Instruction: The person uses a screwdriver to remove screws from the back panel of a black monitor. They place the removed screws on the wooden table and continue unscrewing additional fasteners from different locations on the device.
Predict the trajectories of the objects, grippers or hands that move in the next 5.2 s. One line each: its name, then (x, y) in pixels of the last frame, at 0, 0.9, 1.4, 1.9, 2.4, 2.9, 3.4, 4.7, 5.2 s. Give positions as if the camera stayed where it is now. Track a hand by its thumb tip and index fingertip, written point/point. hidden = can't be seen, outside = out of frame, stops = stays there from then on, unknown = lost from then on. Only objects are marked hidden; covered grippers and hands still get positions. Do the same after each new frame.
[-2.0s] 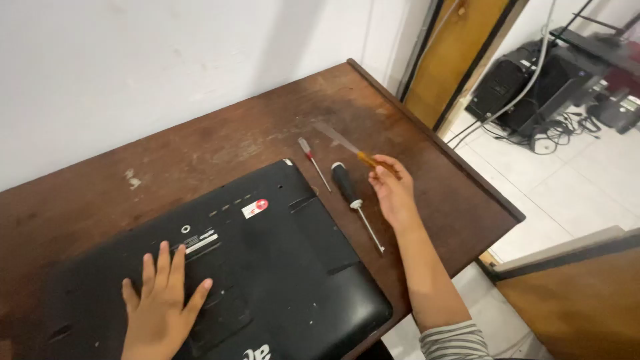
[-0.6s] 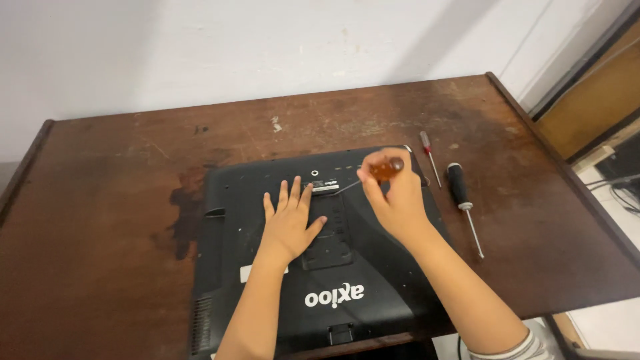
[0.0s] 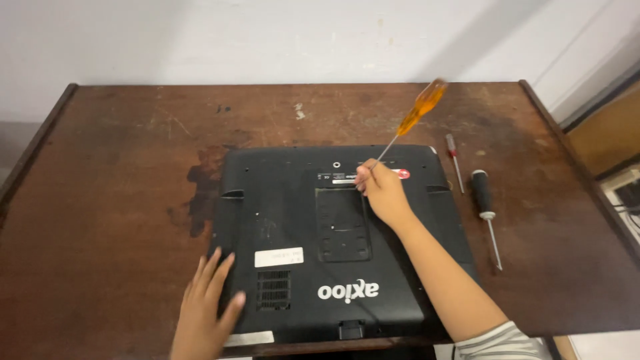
black Axioo monitor: (338, 243) (328, 241) (342, 196) (319, 208) (325, 206) stops
long orange-handled screwdriver: (400, 134) (336, 120) (395, 130) (389, 228) (382, 252) (332, 272) (318, 296) (301, 318) (301, 320)
left hand: (242, 295)/(232, 256) (295, 345)/(254, 309) (260, 299)/(274, 279) (256, 298)/(261, 278) (267, 301)/(270, 276) (258, 303)/(267, 282) (254, 306)/(265, 284) outside/(302, 323) (288, 349)/(294, 318)
right hand: (362, 168)/(358, 179) (324, 164)/(329, 177) (345, 135)/(341, 143) (321, 252)/(318, 262) (313, 285)/(313, 280) (292, 320)/(294, 318) (292, 333)/(297, 332) (315, 333)/(321, 339) (291, 341)/(287, 344)

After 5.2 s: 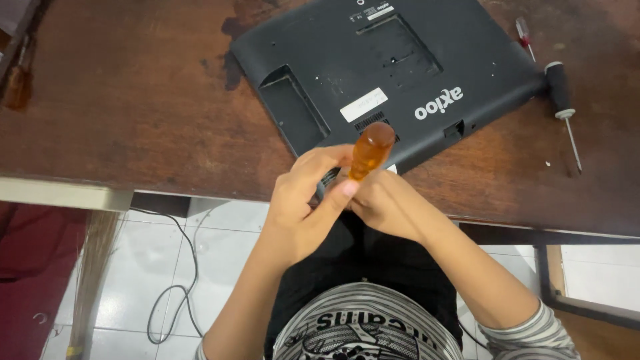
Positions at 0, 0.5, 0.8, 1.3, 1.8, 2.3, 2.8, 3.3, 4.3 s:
long orange-handled screwdriver: (360, 169) (354, 186) (362, 199) (364, 189) (370, 176) (362, 167) (354, 175) (360, 176) (350, 210)
left hand: (352, 183)/(359, 158) (360, 197)/(348, 188) (368, 210)/(350, 202) (364, 200)/(347, 198) (356, 192)/(356, 191) (357, 195)/(355, 186) (350, 192)/(347, 189) (357, 201)/(348, 186) (355, 210)/(360, 195)
right hand: (340, 196)/(334, 200) (339, 204)/(345, 197) (348, 208)/(349, 199) (344, 200)/(346, 195) (344, 203)/(347, 206) (340, 196)/(336, 199) (338, 198)/(337, 194) (340, 198)/(338, 203) (347, 212)/(339, 203)

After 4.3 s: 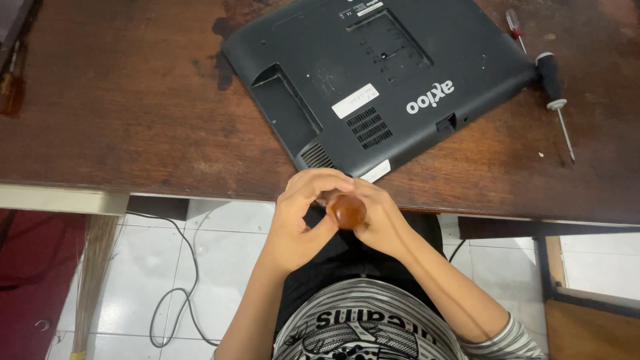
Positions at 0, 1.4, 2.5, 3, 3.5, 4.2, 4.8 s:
long orange-handled screwdriver: (342, 208) (367, 177) (447, 139) (431, 98) (401, 110) (378, 127) (372, 124)
small screw: hidden hidden (327, 178) (236, 141) (189, 135) (183, 123) hidden
left hand: (346, 207)/(351, 192) (349, 192)/(348, 185) (332, 182)/(333, 172) (226, 155)/(238, 131) (186, 136)/(190, 135) (182, 127)/(183, 123) (167, 135)/(176, 115)
right hand: (340, 209)/(332, 201) (341, 195)/(340, 200) (370, 163)/(357, 169) (346, 125)/(342, 127) (332, 128)/(327, 135) (342, 141)/(337, 143) (333, 138)/(328, 143)

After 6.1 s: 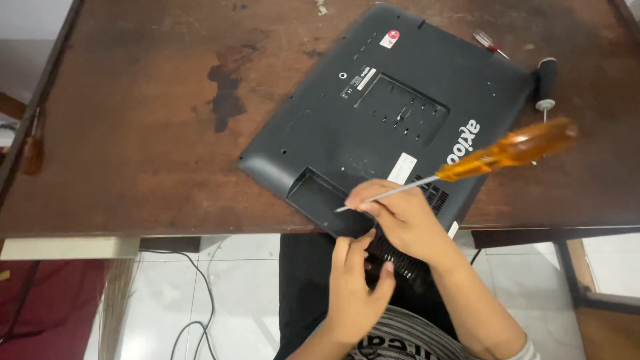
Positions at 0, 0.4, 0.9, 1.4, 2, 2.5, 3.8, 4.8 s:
long orange-handled screwdriver: (445, 174) (430, 171) (353, 159) (336, 168) (336, 180) (329, 190) (323, 191) (339, 192)
left hand: (387, 265)/(375, 231) (285, 243)/(279, 236) (279, 224)/(281, 215) (321, 195)/(311, 137) (335, 193)/(336, 176) (336, 200)/(327, 193) (340, 208)/(325, 205) (352, 213)/(326, 214)
right hand: (363, 200)/(350, 206) (351, 209)/(341, 219) (332, 207)/(339, 218) (346, 207)/(332, 216) (347, 212)/(336, 215) (339, 211)/(326, 219) (320, 229)/(325, 225) (337, 212)/(351, 225)

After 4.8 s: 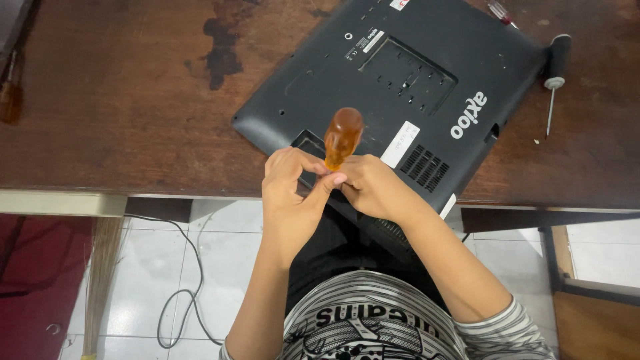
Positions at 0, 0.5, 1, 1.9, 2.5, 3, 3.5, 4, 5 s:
long orange-handled screwdriver: (336, 156) (338, 163) (332, 148) (335, 159) (334, 170) (328, 156) (334, 167) (337, 164) (331, 170)
left hand: (348, 177)/(321, 176) (352, 178)/(324, 171) (340, 171)/(321, 170) (333, 174)/(324, 178) (334, 180)/(321, 180) (327, 176)/(327, 179) (337, 179)/(325, 183) (334, 178)/(324, 181) (329, 181)/(322, 180)
right hand: (331, 178)/(345, 191) (330, 182)/(345, 190) (329, 178)/(330, 189) (326, 181)/(324, 188) (327, 183)/(327, 185) (321, 191)/(326, 185) (330, 183)/(321, 179) (329, 180)/(327, 187) (325, 185)/(319, 177)

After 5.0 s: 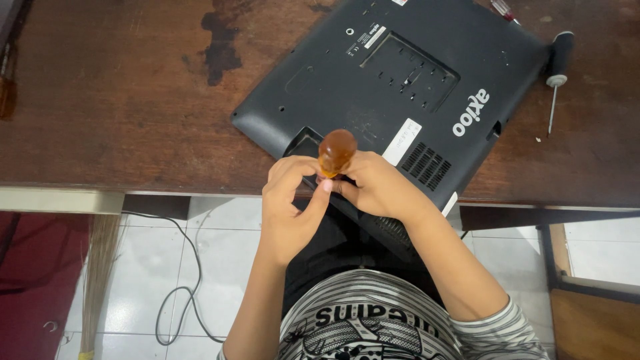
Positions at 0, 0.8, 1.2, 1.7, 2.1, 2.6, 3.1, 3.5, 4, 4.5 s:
long orange-handled screwdriver: (332, 167) (337, 156) (334, 156) (332, 154) (330, 163) (336, 166) (341, 164) (330, 167) (335, 153) (325, 163)

